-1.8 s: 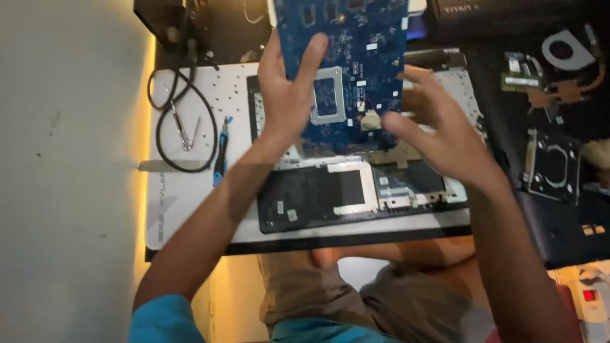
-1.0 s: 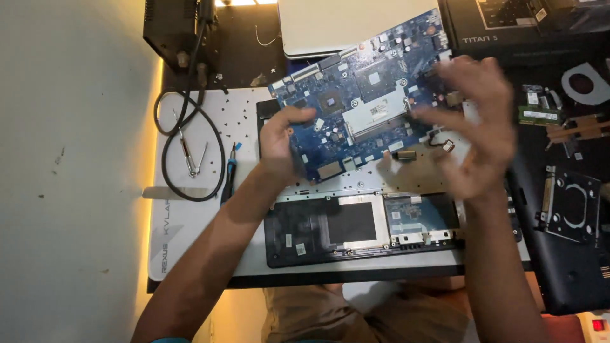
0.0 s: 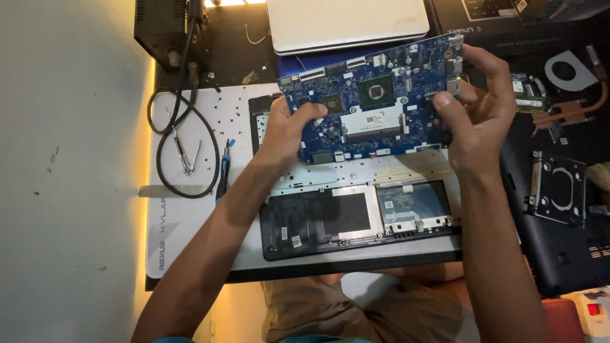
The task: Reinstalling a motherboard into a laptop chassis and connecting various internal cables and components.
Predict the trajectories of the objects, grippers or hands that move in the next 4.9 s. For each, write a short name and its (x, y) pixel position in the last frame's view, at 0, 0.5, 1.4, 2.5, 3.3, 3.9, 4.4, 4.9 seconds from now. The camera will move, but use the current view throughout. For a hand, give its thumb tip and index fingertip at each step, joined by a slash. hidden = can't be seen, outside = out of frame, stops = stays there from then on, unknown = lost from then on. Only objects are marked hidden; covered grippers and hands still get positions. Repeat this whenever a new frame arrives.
blue laptop motherboard: (372, 101) (371, 105) (455, 182) (444, 182) (437, 176) (438, 178) (438, 178) (437, 173)
left hand: (319, 111)/(318, 110) (320, 112)/(316, 109) (394, 158)/(398, 136) (392, 165)/(391, 137) (384, 162)/(383, 136) (387, 162)/(386, 136) (386, 163)/(386, 135) (387, 155)/(383, 132)
right hand: (440, 100)/(468, 50) (436, 100)/(465, 52) (526, 173)/(527, 145) (503, 179)/(506, 147) (499, 175)/(500, 144) (500, 174)/(500, 146) (500, 175)/(501, 146) (502, 173)/(505, 143)

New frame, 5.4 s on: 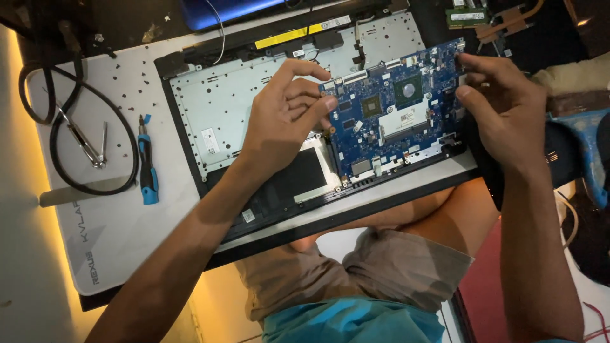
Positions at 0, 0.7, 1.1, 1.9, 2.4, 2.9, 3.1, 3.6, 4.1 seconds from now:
blue laptop motherboard: (395, 111) (395, 113) (393, 114) (390, 124) (391, 128) (388, 127) (389, 128) (386, 126) (386, 121)
left hand: (332, 107)/(327, 79) (335, 108)/(329, 79) (334, 109)/(329, 80) (331, 115)/(331, 83) (331, 115)/(334, 95) (322, 116)/(329, 99) (323, 116)/(330, 99) (344, 130)/(334, 98) (342, 131)/(329, 93)
right hand: (462, 94)/(463, 59) (460, 95)/(460, 64) (459, 95)/(459, 64) (459, 107)/(451, 75) (455, 111)/(446, 85) (456, 116)/(446, 83) (442, 93)/(436, 62) (396, 39)/(387, 25) (395, 72)/(384, 63)

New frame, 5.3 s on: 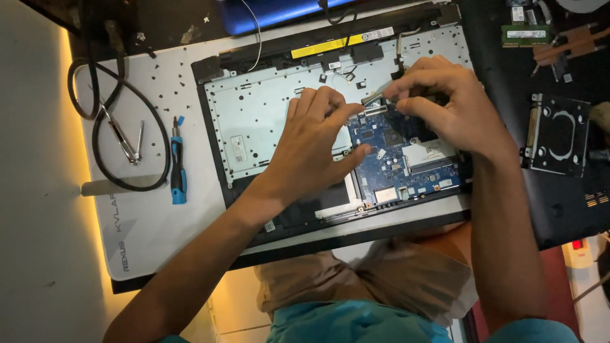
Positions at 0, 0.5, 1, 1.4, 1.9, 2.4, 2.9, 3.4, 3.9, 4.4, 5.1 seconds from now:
thin white antenna wire: (257, 33) (257, 33) (257, 33) (257, 33) (257, 33) (249, 16) (260, 25) (287, 55) (285, 65) (284, 73) (279, 68)
left hand: (368, 149)/(363, 109) (365, 147)/(371, 113) (374, 152)/(375, 116) (375, 171)/(371, 121) (380, 209)/(400, 161) (304, 50)/(307, 42) (251, 53)/(250, 51) (265, 63)/(270, 62) (258, 73)/(258, 70) (250, 64)/(244, 71) (238, 61)/(239, 57)
right hand: (403, 107)/(389, 96) (395, 99)/(385, 89) (442, 93)/(434, 89) (446, 140)/(447, 115) (462, 176)/(459, 146) (422, 79)/(415, 65) (332, 49)/(328, 49) (305, 55)/(283, 45) (290, 59)/(289, 60) (290, 77)/(287, 64) (285, 54)/(285, 55)

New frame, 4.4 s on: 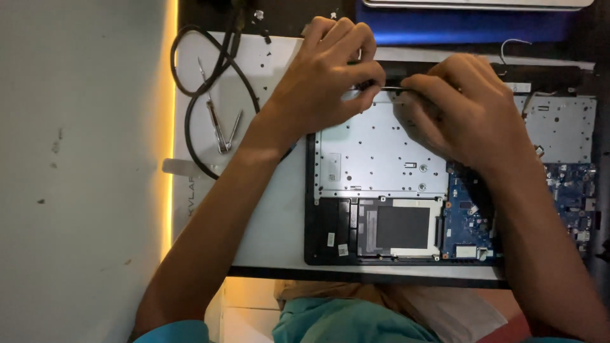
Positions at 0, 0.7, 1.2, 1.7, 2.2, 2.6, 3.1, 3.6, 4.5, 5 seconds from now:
thin white antenna wire: (393, 89) (393, 84) (393, 89) (394, 90) (393, 88) (393, 86) (395, 82) (388, 87) (412, 84) (411, 88)
left hand: (376, 78)/(371, 86) (372, 75)/(381, 75) (375, 87)/(381, 91) (384, 73)/(370, 86) (382, 78)/(383, 82) (377, 81)/(373, 91) (375, 87)/(373, 92) (373, 89)/(382, 88) (374, 99)/(401, 88) (373, 99)/(399, 88)
right hand: (405, 101)/(410, 87) (414, 78)/(416, 81) (414, 91)/(407, 83) (407, 79)/(413, 83) (408, 90)/(406, 86) (412, 84)/(408, 80) (415, 84)/(411, 81) (416, 94)/(409, 83) (440, 93)/(432, 82) (431, 103)/(431, 89)

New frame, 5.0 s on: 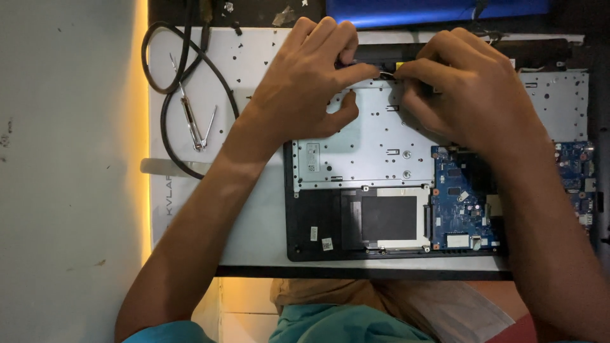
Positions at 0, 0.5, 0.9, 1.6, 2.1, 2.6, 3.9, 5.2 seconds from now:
thin white antenna wire: (388, 73) (387, 75) (389, 76) (388, 77) (387, 76) (383, 76) (408, 72) (411, 72)
left hand: (348, 85)/(372, 72) (347, 86)/(372, 75) (346, 85)/(372, 74) (349, 88)/(371, 74) (349, 87)/(371, 72) (347, 87)/(379, 62) (351, 89)/(381, 69) (381, 94)/(386, 73)
right hand: (410, 87)/(408, 72) (403, 75)/(405, 69) (404, 82)/(410, 75) (409, 91)/(407, 75) (411, 96)/(409, 79) (416, 95)/(409, 80) (440, 76)/(436, 63) (447, 73)/(440, 65)

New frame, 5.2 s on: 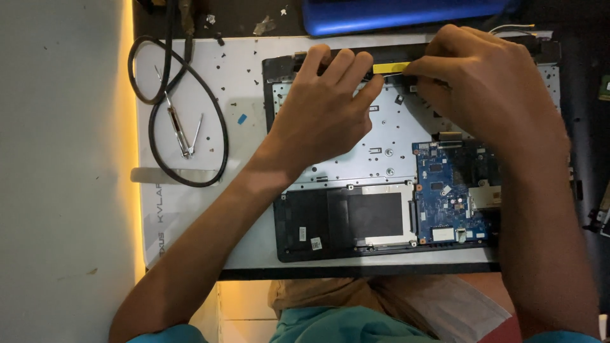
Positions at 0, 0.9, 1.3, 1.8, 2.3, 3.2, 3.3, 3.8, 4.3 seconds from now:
thin white antenna wire: (393, 74) (392, 77) (408, 72) (399, 81) (400, 81) (434, 65) (432, 64) (429, 74) (439, 80)
left hand: (366, 97)/(368, 77) (354, 87)/(367, 70) (359, 105)/(389, 79) (356, 113)/(378, 74) (356, 117)/(376, 81) (364, 112)/(390, 79) (362, 111)/(388, 79) (363, 114)/(393, 82) (386, 113)/(410, 78)
right hand: (428, 73)/(421, 66) (431, 81)/(419, 70) (432, 77)/(415, 52) (438, 95)/(423, 75) (442, 82)/(422, 69) (475, 57)/(477, 54) (471, 51)/(470, 48) (463, 68)/(462, 64) (471, 77)/(463, 58)

